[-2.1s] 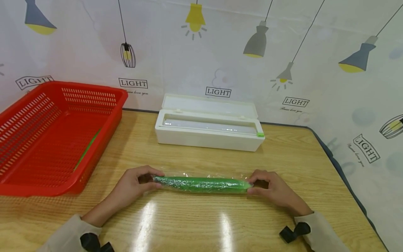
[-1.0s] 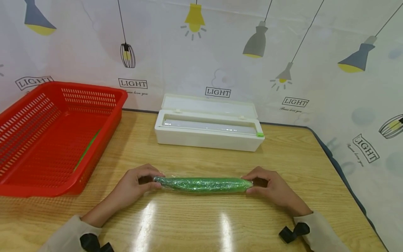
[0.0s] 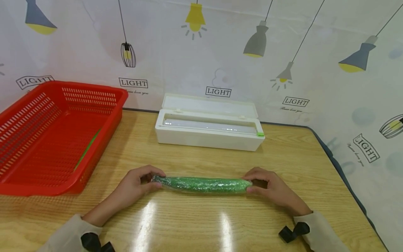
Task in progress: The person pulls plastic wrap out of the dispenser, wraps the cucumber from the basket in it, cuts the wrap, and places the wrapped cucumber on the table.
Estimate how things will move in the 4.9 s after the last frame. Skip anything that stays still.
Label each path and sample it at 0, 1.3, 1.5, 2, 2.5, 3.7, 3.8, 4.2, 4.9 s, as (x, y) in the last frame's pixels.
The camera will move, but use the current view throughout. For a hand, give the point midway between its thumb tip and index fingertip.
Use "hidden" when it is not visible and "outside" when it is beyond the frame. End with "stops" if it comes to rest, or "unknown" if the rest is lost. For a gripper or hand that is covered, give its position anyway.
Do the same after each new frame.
green cucumber in plastic wrap: (202, 185) (202, 185) (202, 184) (202, 185) (201, 184) (202, 173) (202, 173) (201, 173) (205, 176)
left hand: (166, 178) (167, 177) (168, 176) (169, 180) (168, 180) (167, 167) stops
right hand: (243, 182) (242, 181) (243, 182) (243, 183) (241, 181) (239, 173) (240, 170) (238, 169) (237, 175)

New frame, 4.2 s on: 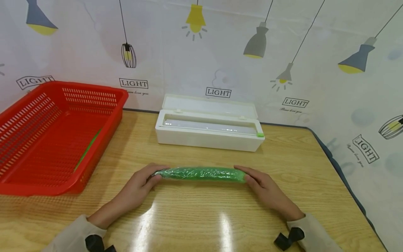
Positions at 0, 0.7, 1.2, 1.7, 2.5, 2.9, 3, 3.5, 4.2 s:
green cucumber in plastic wrap: (201, 174) (205, 176) (204, 179) (205, 180) (204, 183) (204, 182) (204, 182) (203, 180) (204, 177)
right hand: (238, 169) (237, 175) (238, 176) (238, 174) (239, 181) (239, 180) (240, 181) (240, 181) (237, 179)

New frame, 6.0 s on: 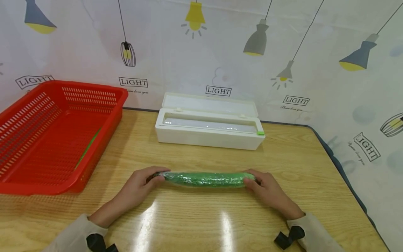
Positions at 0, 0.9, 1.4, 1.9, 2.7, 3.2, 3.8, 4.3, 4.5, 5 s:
left hand: (170, 171) (165, 175) (172, 177) (172, 177) (166, 180) (163, 179) (172, 170) (175, 173) stops
right hand: (240, 177) (237, 178) (238, 178) (239, 180) (238, 173) (238, 169) (242, 174) (243, 172) stops

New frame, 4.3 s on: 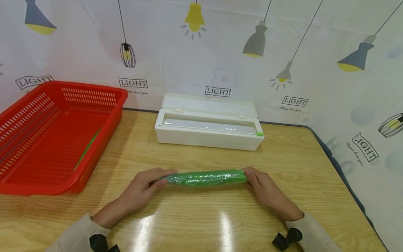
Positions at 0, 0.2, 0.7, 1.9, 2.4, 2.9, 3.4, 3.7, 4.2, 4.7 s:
green cucumber in plastic wrap: (203, 178) (205, 180) (205, 178) (224, 178) (236, 180) (246, 179) (258, 172) (264, 166) (266, 160) (269, 157)
left hand: (174, 173) (174, 174) (175, 171) (193, 177) (205, 185) (220, 189) (241, 187) (250, 184) (259, 180) (264, 177)
right hand: (242, 172) (240, 170) (242, 169) (256, 161) (264, 157) (273, 155) (279, 148) (275, 149) (269, 150) (269, 151)

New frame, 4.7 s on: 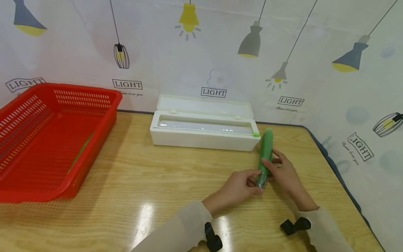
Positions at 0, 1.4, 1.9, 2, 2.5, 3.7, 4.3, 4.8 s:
green cucumber in plastic wrap: (266, 157) (270, 153) (271, 153) (271, 153) (271, 153) (276, 154) stops
left hand: (261, 178) (273, 180) (277, 182) (277, 181) (270, 182) (168, 119) stops
right hand: (265, 152) (271, 151) (272, 151) (272, 151) (272, 151) (269, 136) (249, 122) (246, 123)

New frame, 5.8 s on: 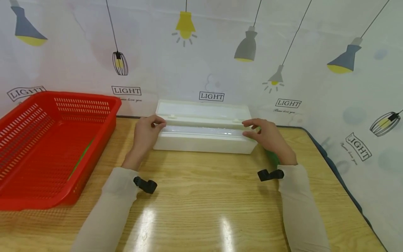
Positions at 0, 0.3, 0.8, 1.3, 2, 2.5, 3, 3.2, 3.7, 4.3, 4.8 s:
clear plastic wrap sheet: (204, 131) (204, 130) (205, 127) (206, 123) (207, 118) (206, 113) (209, 109) (209, 107) (209, 104) (211, 105) (209, 125)
left hand: (168, 123) (167, 123) (167, 120) (166, 114) (164, 103) (161, 92) (159, 83) (158, 80) (155, 72) (150, 71) (144, 110)
right hand: (242, 129) (241, 129) (243, 123) (246, 117) (253, 109) (258, 98) (266, 93) (268, 92) (276, 89) (285, 92) (288, 134)

